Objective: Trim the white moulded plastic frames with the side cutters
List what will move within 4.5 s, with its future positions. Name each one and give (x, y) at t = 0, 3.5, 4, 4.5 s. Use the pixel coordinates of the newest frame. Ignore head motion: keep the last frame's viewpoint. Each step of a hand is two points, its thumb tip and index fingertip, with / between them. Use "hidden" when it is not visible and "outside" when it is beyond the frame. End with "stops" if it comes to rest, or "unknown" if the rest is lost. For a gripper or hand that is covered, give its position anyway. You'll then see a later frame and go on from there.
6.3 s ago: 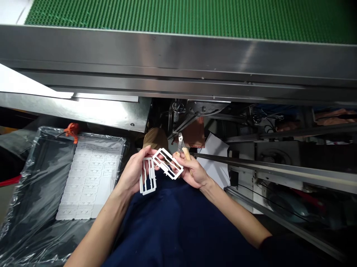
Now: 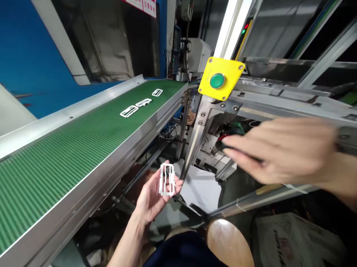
white plastic frame: (129, 111) (119, 114) (124, 164) (131, 237)
left hand: (165, 172)/(172, 166) (122, 114)/(117, 109) (124, 136)/(119, 126) unknown

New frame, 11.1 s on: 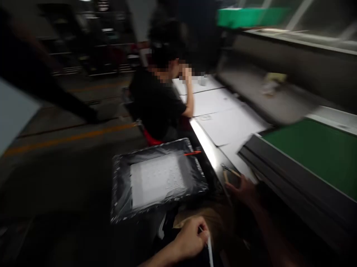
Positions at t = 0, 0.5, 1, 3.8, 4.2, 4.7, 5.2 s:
side cutters with tan handles: (230, 176) (225, 172) (229, 185) outside outside outside outside
white plastic frame: (210, 250) (204, 266) outside hidden outside outside outside
left hand: (206, 235)/(207, 237) (199, 243)/(202, 244) (198, 254)/(201, 257) outside outside outside outside
right hand: (226, 183)/(239, 175) (219, 183)/(234, 175) (229, 190)/(232, 191) outside outside outside outside

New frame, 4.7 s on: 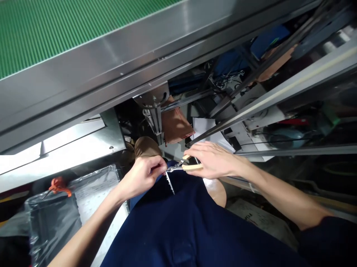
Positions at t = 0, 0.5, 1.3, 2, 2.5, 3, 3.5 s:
side cutters with tan handles: (185, 165) (181, 162) (191, 152) (185, 157) (186, 158) (190, 141) (184, 141)
white plastic frame: (170, 182) (169, 183) (165, 173) (158, 173) (159, 174) (159, 166) (158, 158)
left hand: (164, 167)/(166, 172) (165, 167)/(166, 173) (167, 165)/(169, 157) (157, 152)/(173, 155) (159, 154)/(175, 159) (156, 150)/(171, 149) (152, 144)/(166, 141)
right hand: (189, 172)/(186, 158) (189, 165)/(192, 158) (190, 158)/(197, 158) (184, 162)/(187, 152) (185, 163)/(191, 157) (186, 148)/(192, 154) (174, 149)/(180, 150)

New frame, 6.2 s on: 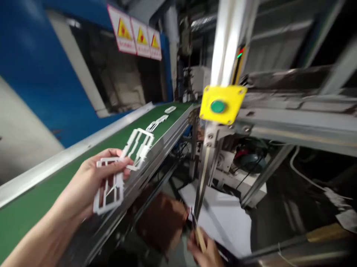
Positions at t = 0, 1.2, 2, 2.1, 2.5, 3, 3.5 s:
side cutters with tan handles: (198, 234) (166, 236) (169, 246) (167, 255) outside outside outside
white plastic frame: (110, 185) outside outside outside outside outside outside
white plastic frame: (137, 149) outside outside outside outside outside outside
left hand: (133, 162)/(126, 161) outside outside outside outside outside outside
right hand: (186, 235)/(187, 236) (157, 260)/(161, 249) outside/(164, 262) outside outside outside outside

